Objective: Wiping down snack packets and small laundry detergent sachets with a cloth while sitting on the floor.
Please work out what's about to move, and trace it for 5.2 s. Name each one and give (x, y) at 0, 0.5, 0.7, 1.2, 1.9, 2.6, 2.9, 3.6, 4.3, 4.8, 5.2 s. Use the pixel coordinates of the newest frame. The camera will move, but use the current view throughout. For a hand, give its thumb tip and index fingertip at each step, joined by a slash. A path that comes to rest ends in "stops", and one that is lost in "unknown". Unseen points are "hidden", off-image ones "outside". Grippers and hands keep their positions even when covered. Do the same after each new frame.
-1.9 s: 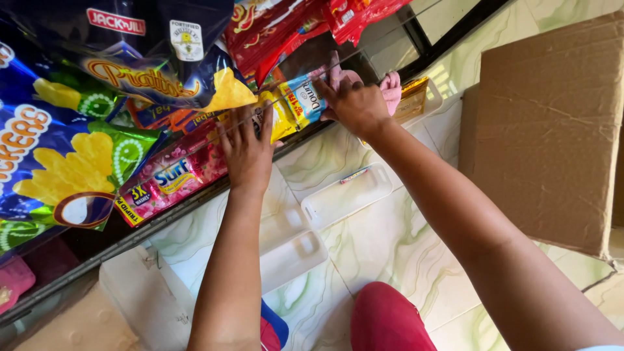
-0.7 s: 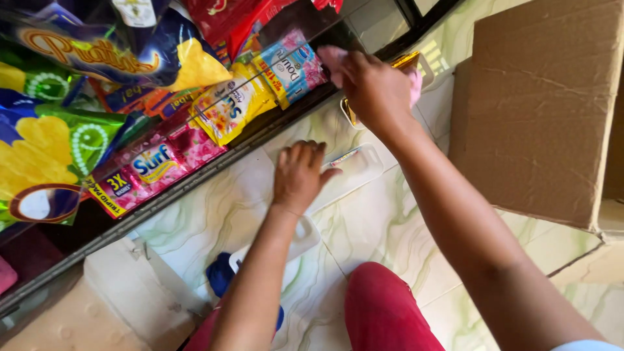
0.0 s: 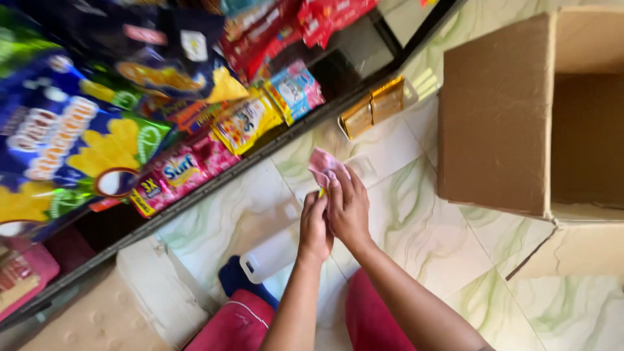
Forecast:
pink cloth: (325, 166) (345, 209) (363, 218) (356, 165) (326, 86) (348, 126) (362, 143) (315, 214) (378, 171) (344, 185) (339, 233)
blue Downy sachet: (322, 191) (315, 196) (329, 207) (308, 143) (289, 97) (291, 86) stops
empty white plastic tray: (359, 171) (359, 171) (359, 171) (359, 171) (359, 171) (335, 167) (326, 180) (280, 237) (292, 196) (258, 183) (259, 185)
empty white plastic tray: (273, 253) (273, 253) (273, 253) (273, 253) (273, 253) (273, 253) (273, 253) (281, 240) (292, 198) (258, 186) (259, 187)
white plastic tray of gold sachets: (377, 107) (377, 107) (377, 107) (377, 107) (377, 107) (377, 107) (377, 107) (377, 107) (377, 107) (341, 144) (325, 188)
left hand: (320, 190)/(326, 187) (294, 205)/(299, 195) (315, 207)/(314, 200) (307, 143)/(302, 139) (280, 101)/(264, 98) (316, 161)/(308, 155) (298, 190)/(289, 184) (251, 248)/(247, 241) (261, 218)/(254, 212) (237, 201)/(219, 198) (304, 201)/(302, 200)
right hand: (334, 180)/(333, 167) (358, 193)/(343, 184) (352, 202)/(352, 192) (349, 145)/(345, 149) (318, 83)/(327, 80) (351, 146)/(343, 141) (351, 158)/(363, 146) (315, 221)/(317, 212) (377, 146)/(381, 150) (347, 159)/(348, 167) (328, 207)/(333, 216)

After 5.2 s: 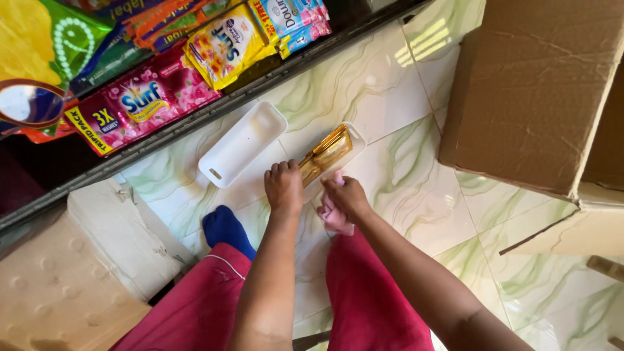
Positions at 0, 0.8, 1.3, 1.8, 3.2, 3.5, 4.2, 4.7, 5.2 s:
pink cloth: (333, 210) (307, 150) (362, 173) (393, 54) (357, 119) (359, 108) (358, 159) (431, 157) (422, 101)
white plastic tray of gold sachets: (324, 158) (341, 160) stops
gold foil sachets: (308, 170) (326, 163) (342, 156) (366, 6) outside stops
gold foil sachets: hidden hidden hidden hidden (371, 113) (381, 139) (350, 202) (520, 141) (495, 54)
left hand: (296, 169)/(294, 168) (314, 174)/(319, 169) (323, 158)/(328, 149) (351, 47)/(345, 30) (337, 133)/(327, 127) (343, 142)/(350, 126) (329, 119)/(336, 119) (377, 119)/(370, 115) (372, 87)/(360, 76)
right hand: (324, 178)/(328, 189) (323, 168)/(330, 145) (372, 141)/(357, 145) (383, 27)/(383, 34) (358, 120)/(358, 118) (359, 114)/(352, 113) (360, 151)/(363, 134) (441, 125)/(425, 137) (417, 69)/(417, 70)

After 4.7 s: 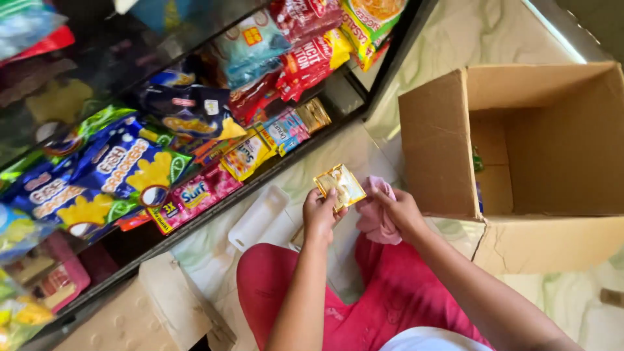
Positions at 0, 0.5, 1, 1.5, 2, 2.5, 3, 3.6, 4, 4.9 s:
pink cloth: (377, 210) (367, 174) (341, 130) (336, 124) (348, 162) (352, 187) (347, 191) (325, 133) (323, 131) (325, 211)
gold foil sachets: (339, 187) (347, 154) (325, 108) (320, 116) (320, 116) (320, 116) (320, 116) hidden hidden hidden
gold foil sachets: hidden hidden hidden hidden (338, 152) (332, 167) (331, 169) (306, 124) stops
gold foil sachets: hidden hidden hidden hidden hidden hidden hidden hidden (323, 213) (312, 224)
left hand: (334, 190)/(332, 188) (333, 170)/(325, 165) (317, 140)/(310, 132) (323, 191)/(305, 181) (313, 204)/(309, 202) (316, 185)/(308, 176) (330, 179)/(322, 178) (309, 145)/(297, 136) (327, 204)/(313, 195) (316, 217)/(312, 208)
right hand: (376, 188)/(372, 197) (357, 156)/(359, 157) (337, 120)/(339, 116) (327, 112)/(333, 113) (344, 151)/(343, 150) (350, 175)/(354, 169) (340, 182)/(343, 177) (318, 130)/(325, 125) (317, 126)/(331, 124) (344, 190)/(333, 196)

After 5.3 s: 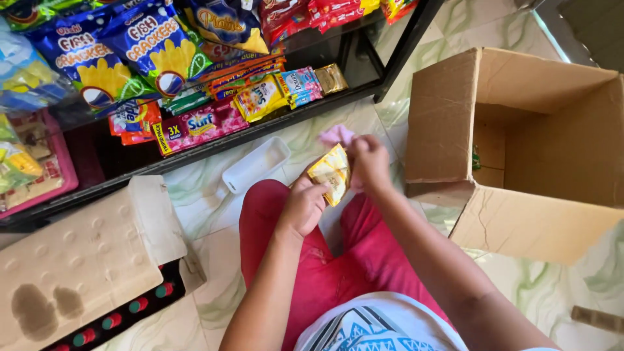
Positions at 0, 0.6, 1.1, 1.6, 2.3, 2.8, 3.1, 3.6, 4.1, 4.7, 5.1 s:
pink cloth: (338, 139) (339, 135) (380, 187) (372, 169) (352, 187) (377, 161) (362, 147) (345, 100) (346, 101) (354, 138) (348, 146)
gold foil sachets: (331, 174) (335, 180) (346, 183) (357, 182) (327, 181) (349, 146) (341, 112) (329, 78) stops
gold foil sachets: hidden hidden hidden hidden hidden hidden hidden hidden (321, 174) (318, 169) (324, 158)
left hand: (327, 186)/(329, 159) (317, 169)/(331, 151) (347, 178)/(345, 168) (322, 172)/(335, 159) (310, 179)/(306, 160) (335, 162)/(335, 159) (332, 133)/(331, 131) (325, 105)/(319, 98) (329, 152)/(312, 142) (305, 171)/(305, 169) (316, 159)/(314, 161)
right hand: (353, 141)/(351, 140) (354, 130)/(351, 134) (383, 149)/(370, 158) (368, 160)/(369, 155) (356, 201)/(352, 180) (366, 143)/(364, 141) (357, 127)/(358, 126) (343, 86)/(348, 80) (343, 80)/(351, 80) (348, 119)/(352, 119) (347, 125)/(344, 124)

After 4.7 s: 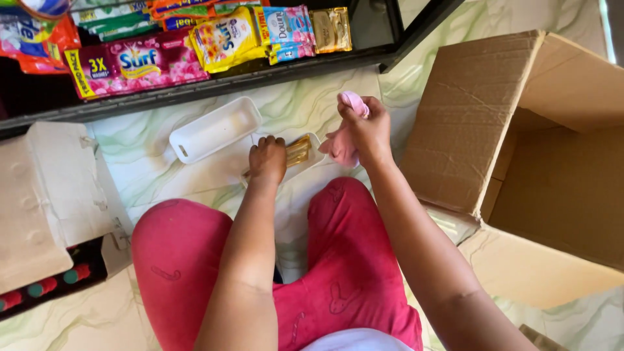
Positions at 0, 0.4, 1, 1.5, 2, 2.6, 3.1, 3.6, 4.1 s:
pink cloth: (344, 130) (331, 146) (346, 187) (349, 208) (334, 132) (330, 218) (363, 111) (356, 47) (358, 53)
gold foil sachets: (295, 152) (298, 150) (304, 199) (260, 231) (254, 254) (303, 178) (342, 66) (336, 13) (334, 12)
left hand: (280, 149)/(280, 146) (289, 146)/(287, 148) (269, 178)/(275, 173) (242, 176)/(283, 154) (235, 204)/(279, 166) (294, 162)/(286, 143) (323, 78)/(317, 67) (320, 59)/(318, 41) (324, 63)/(311, 41)
right hand: (342, 103)/(348, 102) (334, 117)/(334, 111) (328, 172)/(329, 155) (339, 188)/(335, 176) (328, 153)/(329, 141) (320, 186)/(320, 175) (353, 71)/(357, 79) (345, 26)/(353, 31) (359, 30)/(359, 32)

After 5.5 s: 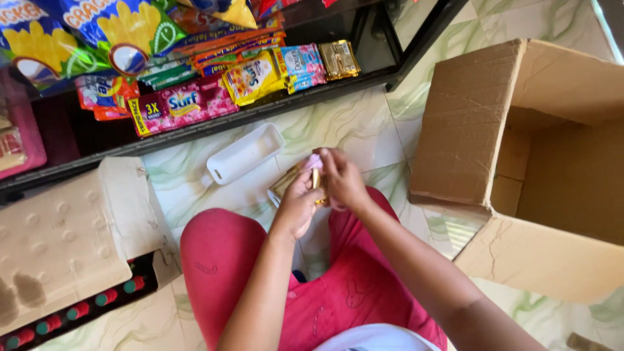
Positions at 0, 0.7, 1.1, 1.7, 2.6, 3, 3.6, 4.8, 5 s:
pink cloth: (316, 164) (351, 169) (363, 180) (361, 72) (375, 45) (373, 72) (328, 125) (332, 129) (368, 171)
gold foil sachets: (317, 182) (320, 188) (336, 160) (338, 55) stops
gold foil sachets: hidden hidden hidden hidden (317, 146) (316, 158) hidden (310, 182) (305, 160)
left hand: (320, 190)/(321, 167) (315, 194)/(312, 169) (327, 163)/(323, 157) (330, 76)/(324, 68) (325, 152)/(305, 131) (308, 157)/(308, 153) (317, 144)/(326, 133) (285, 166)/(314, 154) (274, 151)/(306, 134)
right hand: (325, 153)/(320, 151) (364, 147)/(348, 156) (353, 158)/(353, 155) (356, 61)/(362, 57) (380, 30)/(385, 19) (379, 57)/(378, 53) (314, 136)/(316, 117) (336, 141)/(335, 138) (363, 145)/(363, 141)

